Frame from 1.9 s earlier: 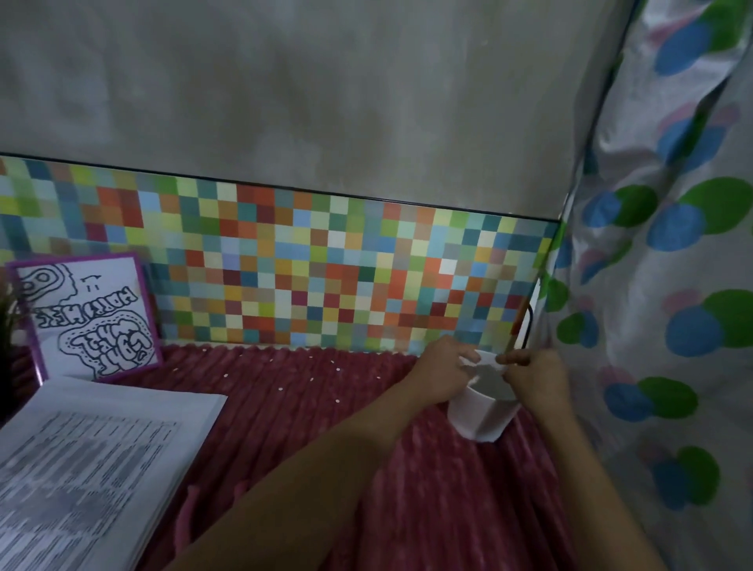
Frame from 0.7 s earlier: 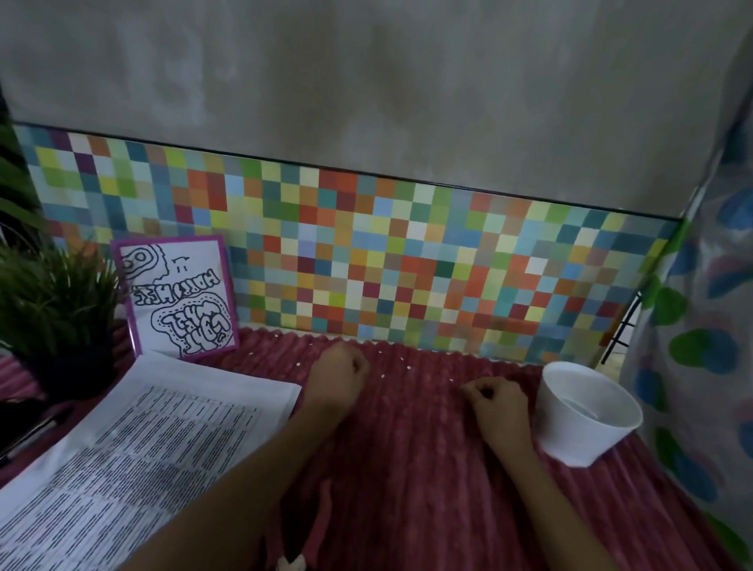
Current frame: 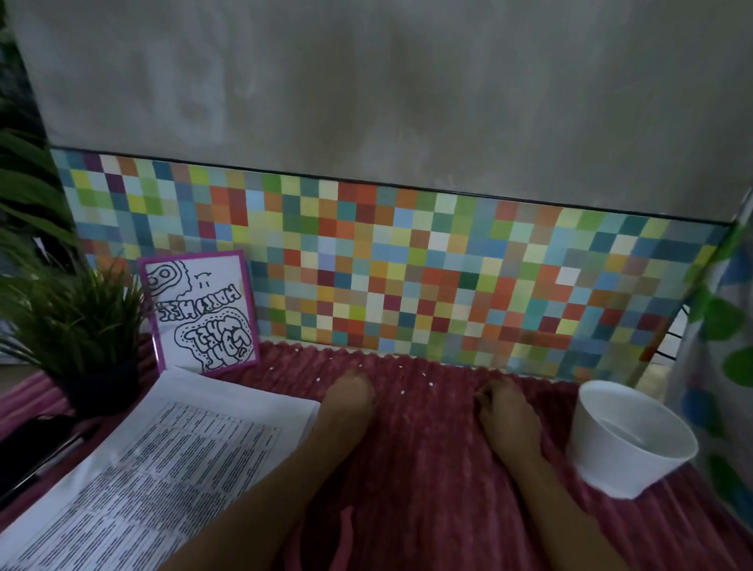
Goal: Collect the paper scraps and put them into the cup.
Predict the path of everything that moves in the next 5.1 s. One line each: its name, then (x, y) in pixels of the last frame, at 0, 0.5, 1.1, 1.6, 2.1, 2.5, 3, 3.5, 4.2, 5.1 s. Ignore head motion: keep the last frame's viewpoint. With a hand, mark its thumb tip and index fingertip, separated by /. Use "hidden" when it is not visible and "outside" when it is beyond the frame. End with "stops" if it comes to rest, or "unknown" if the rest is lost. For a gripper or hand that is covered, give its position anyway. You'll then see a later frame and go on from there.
tiny white paper scrap: hidden (470, 342) (611, 391) hidden hidden hidden hidden hidden hidden hidden
tiny white paper scrap: (556, 369) (615, 336) (627, 397) hidden hidden hidden hidden hidden hidden hidden
left hand: (369, 387)/(369, 391) (471, 338)/(461, 357) (611, 392)/(603, 393) (366, 383)/(363, 383) (358, 398)/(350, 411) (356, 368)/(351, 386) (416, 374)/(413, 381) (416, 347)/(421, 349) (591, 396)/(592, 401) (382, 343)/(381, 343)
right hand: (485, 392)/(483, 396) (612, 332)/(611, 350) (626, 403)/(639, 406) (441, 387)/(428, 382) (407, 385)/(405, 395) (430, 382)/(427, 381) (441, 372)/(437, 379) (461, 362)/(457, 370) (630, 405)/(629, 409) (468, 338)/(458, 329)

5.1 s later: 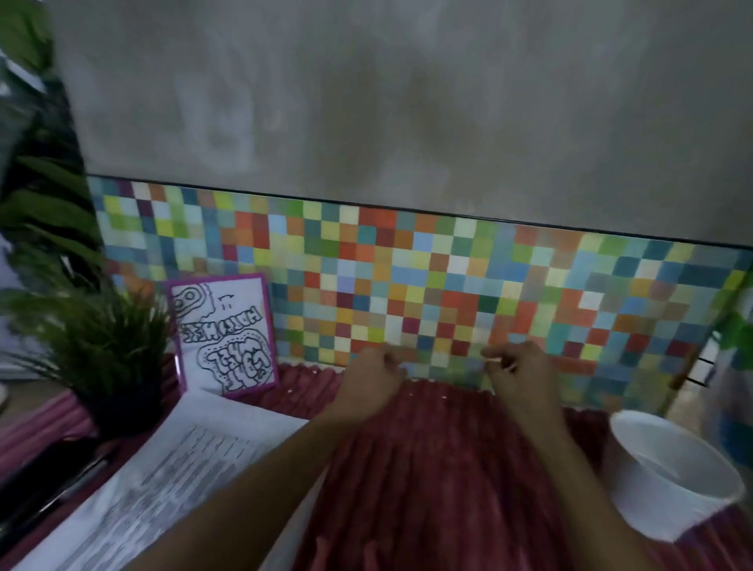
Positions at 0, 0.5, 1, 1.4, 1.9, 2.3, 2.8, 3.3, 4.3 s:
left hand: (403, 368)/(402, 367) (290, 381)/(286, 379) (285, 376)/(282, 380) (314, 356)/(310, 368) (307, 361)/(310, 364) (382, 331)/(384, 332) (662, 429)/(652, 447) (668, 447)/(652, 439) (376, 392)/(363, 398)
right hand: (491, 363)/(481, 354) (332, 408)/(332, 400) (364, 375)/(355, 383) (350, 383)/(355, 396) (375, 360)/(367, 371) (554, 307)/(553, 318) (706, 442)/(713, 460) (688, 451)/(705, 459) (407, 395)/(408, 395)

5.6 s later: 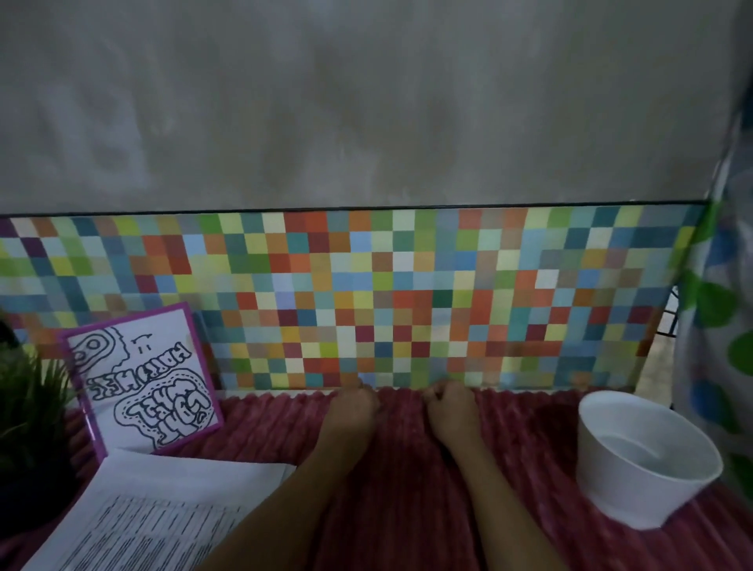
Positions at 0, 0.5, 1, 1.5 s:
left hand: (373, 395)/(374, 402) (478, 346)/(468, 373) (608, 430)/(618, 444) (615, 429)/(644, 448)
right hand: (431, 392)/(428, 403) (573, 331)/(583, 345) (672, 422)/(675, 428) (672, 443)/(669, 440)

